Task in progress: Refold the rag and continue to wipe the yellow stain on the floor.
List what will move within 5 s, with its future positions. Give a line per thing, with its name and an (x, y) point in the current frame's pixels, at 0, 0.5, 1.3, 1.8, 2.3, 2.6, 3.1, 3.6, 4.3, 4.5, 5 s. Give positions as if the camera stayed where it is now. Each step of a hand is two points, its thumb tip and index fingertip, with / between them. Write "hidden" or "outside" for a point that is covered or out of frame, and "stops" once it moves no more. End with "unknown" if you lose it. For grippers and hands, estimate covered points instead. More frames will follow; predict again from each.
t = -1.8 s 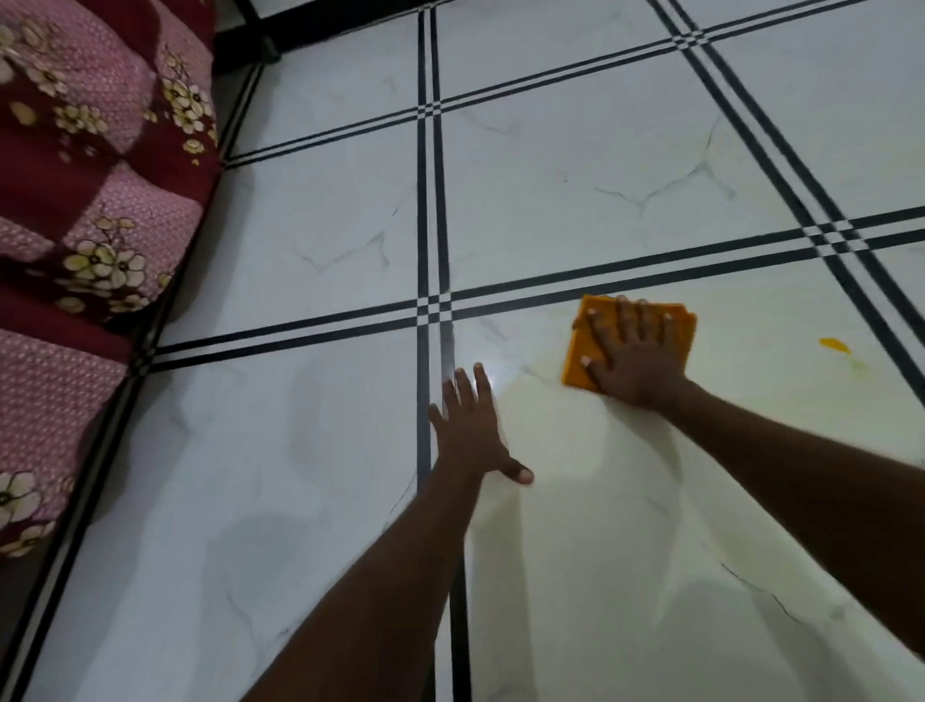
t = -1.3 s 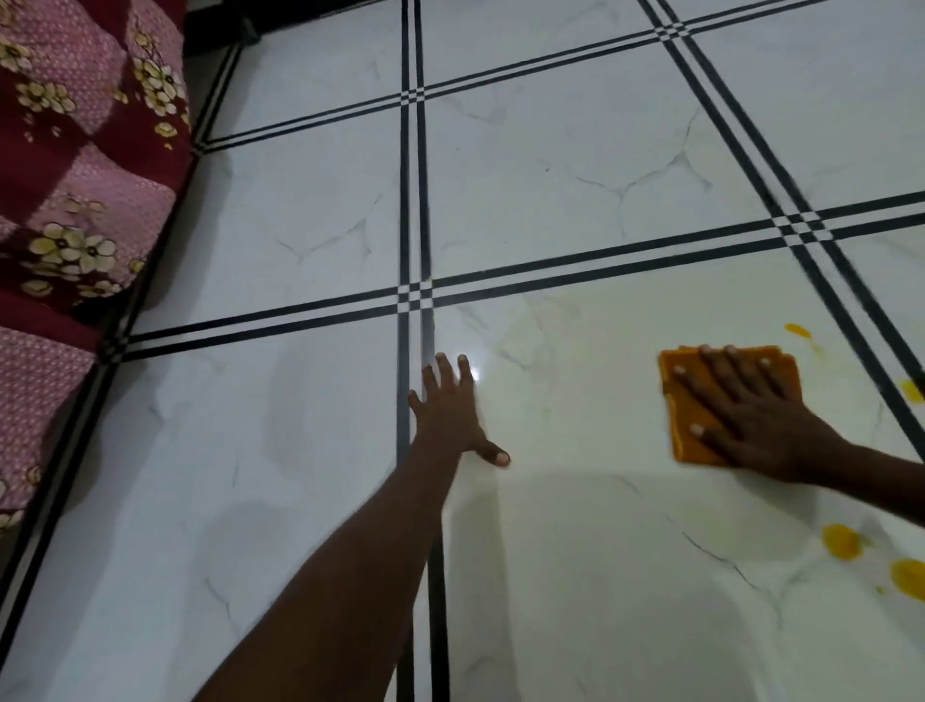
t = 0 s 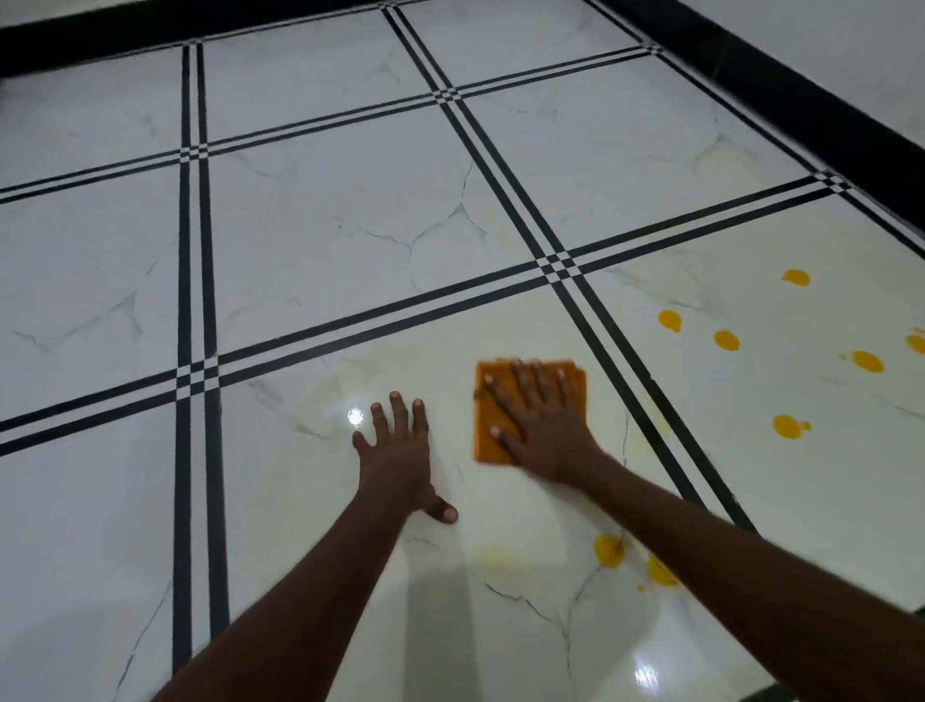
orange rag: (530, 412) (546, 442) (556, 628) (625, 567) (721, 596) (853, 557) (840, 532) (879, 558) (841, 505) (799, 530) (831, 509)
left hand: (454, 517)/(415, 400) (454, 516)/(413, 398) (442, 476)/(421, 399) (519, 597)/(530, 459) (612, 610)/(616, 468) (607, 606)/(621, 466) (606, 606)/(621, 467) (603, 596)/(620, 463) (645, 545)/(629, 467) (702, 507)/(674, 439) (702, 515)/(710, 425)
right hand: (494, 428)/(494, 374) (511, 461)/(508, 404) (520, 659)/(510, 575) (584, 588)/(590, 511) (669, 595)/(689, 526) (793, 538)/(819, 494) (786, 513)/(811, 471) (820, 534)/(861, 502) (795, 493)/(813, 456) (751, 532)/(769, 487) (809, 500)/(839, 464)

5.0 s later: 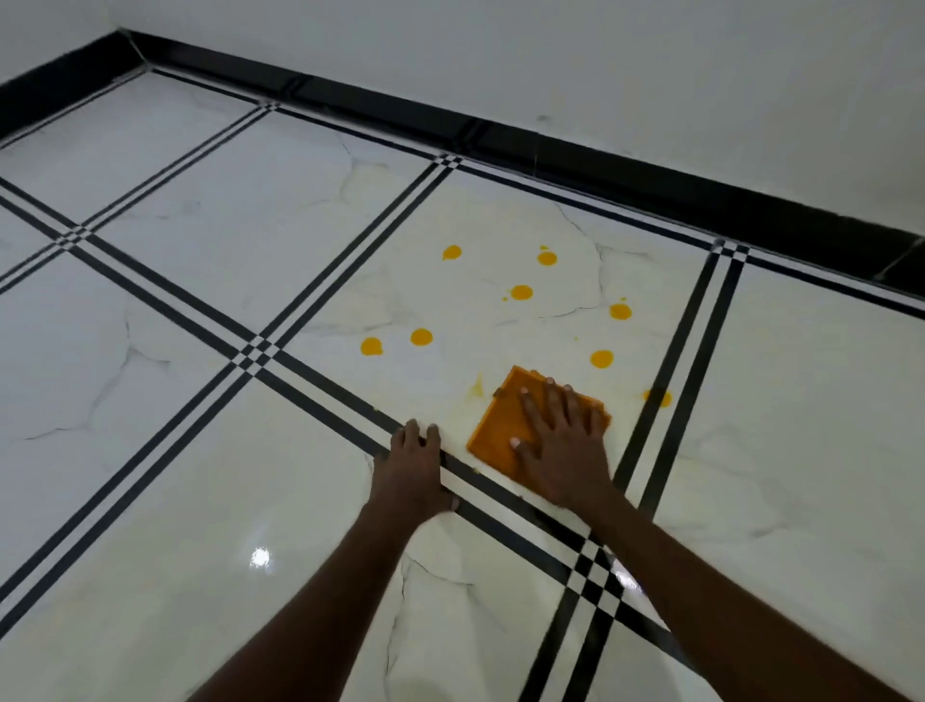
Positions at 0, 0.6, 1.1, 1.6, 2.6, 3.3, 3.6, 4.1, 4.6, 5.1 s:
orange rag: (538, 428) (590, 421) (607, 409) (699, 430) (672, 347) (588, 273) (577, 307) (523, 315) (451, 303) (458, 315)
left hand: (457, 502)/(430, 421) (453, 491)/(432, 417) (474, 467)/(438, 430) (519, 481)/(499, 408) (469, 462)/(456, 356) (467, 455)/(453, 354) (454, 444)/(440, 351) (405, 448)/(381, 353) (399, 452)/(382, 357) (402, 452)/(375, 360)
right hand: (517, 435)/(530, 388) (622, 401)/(616, 399) (565, 416)/(576, 388) (648, 420)/(690, 397) (627, 339)/(657, 326) (548, 266)/(587, 252) (542, 308)/(571, 288) (495, 319)/(511, 298) (425, 317)/(439, 289) (426, 333)/(445, 309)

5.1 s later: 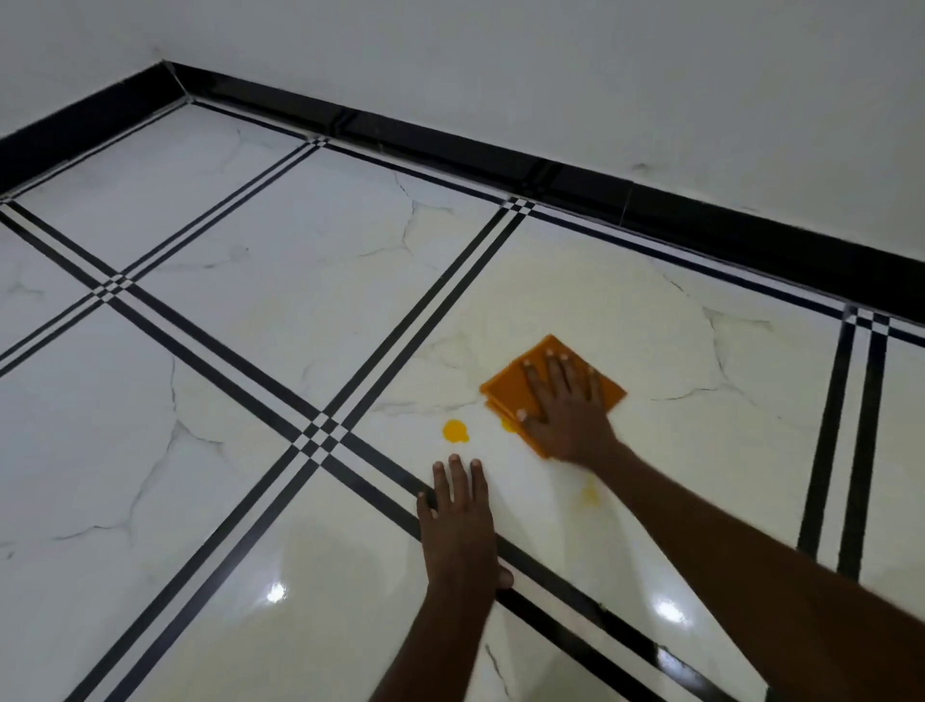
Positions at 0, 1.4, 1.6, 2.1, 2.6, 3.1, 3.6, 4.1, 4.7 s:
orange rag: (552, 394) (557, 427) (541, 375) (630, 430) (748, 455) (749, 487) (618, 571) (537, 591) (503, 522)
left hand: (505, 575)/(468, 456) (429, 564)/(382, 448) (428, 567)/(382, 450) (477, 580)/(434, 491) (550, 649)/(482, 533) (540, 654)/(486, 532) (494, 649)/(429, 542) (485, 648)/(429, 542) (474, 669)/(402, 536)
right hand: (519, 418)/(531, 383) (531, 444)/(530, 403) (504, 386)/(519, 352) (586, 439)/(601, 399) (698, 457)/(713, 420) (704, 501)/(713, 451) (588, 619)/(575, 542) (508, 640)/(496, 571) (470, 568)/(472, 502)

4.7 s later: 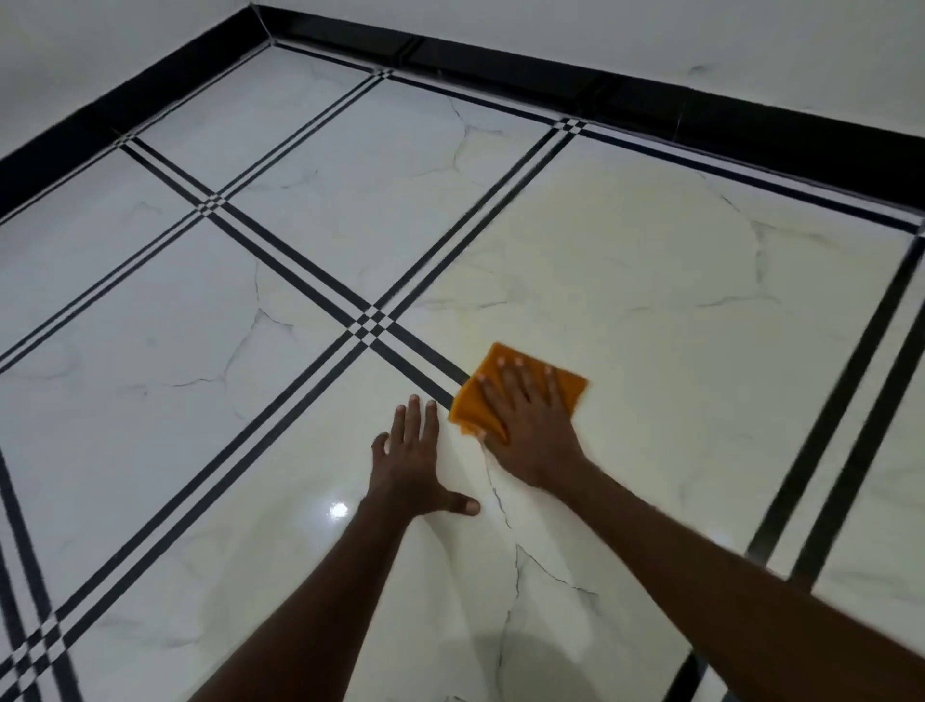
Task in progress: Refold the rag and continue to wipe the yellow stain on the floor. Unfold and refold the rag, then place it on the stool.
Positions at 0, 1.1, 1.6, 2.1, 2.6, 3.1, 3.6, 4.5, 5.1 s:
orange rag: (517, 398) (548, 379) hidden hidden hidden hidden hidden hidden hidden
left hand: (480, 503)/(429, 398) (394, 477)/(383, 445) unknown
right hand: (484, 429)/(493, 381) (530, 349)/(533, 369) unknown

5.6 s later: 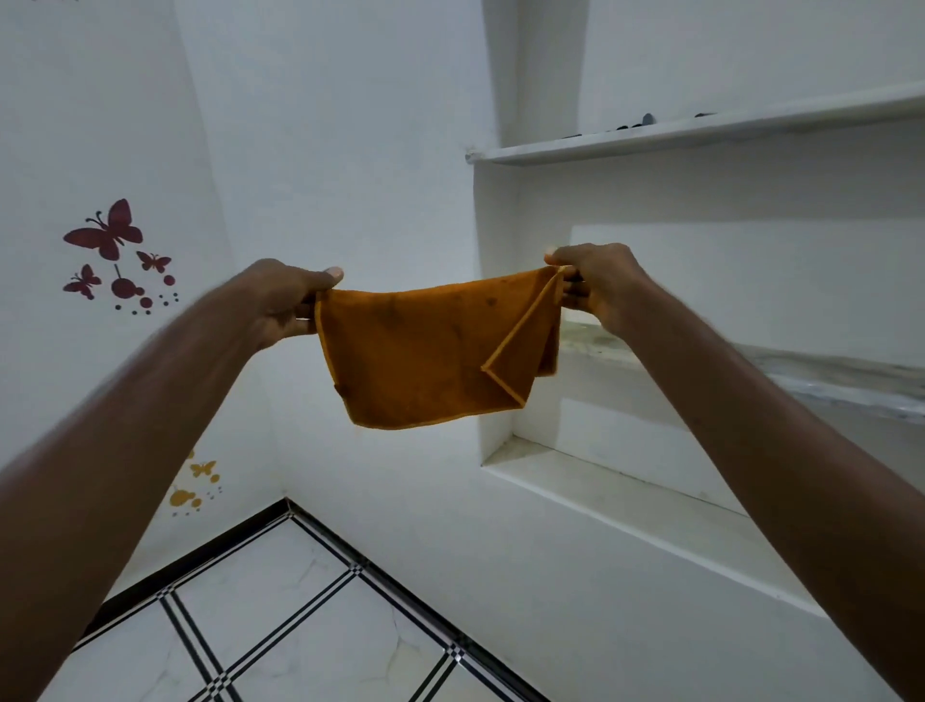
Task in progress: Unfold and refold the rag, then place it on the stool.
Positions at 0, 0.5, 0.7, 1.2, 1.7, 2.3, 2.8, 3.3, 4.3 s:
orange rag: (437, 352) (434, 352) (432, 358) (429, 343) (443, 402) (477, 411) (694, 654) hidden hidden
left hand: (346, 281)/(338, 289) (332, 289)/(328, 289) (323, 299)/(322, 302) (310, 297)/(309, 308) (381, 335)/(372, 342) (485, 354)/(489, 352) (634, 502)/(623, 517) unknown
right hand: (551, 258)/(552, 264) (545, 273)/(546, 271) (541, 275)/(547, 278) (547, 257)/(551, 272) (503, 317)/(505, 332) (587, 334)/(556, 367) (898, 592)/(709, 564) unknown

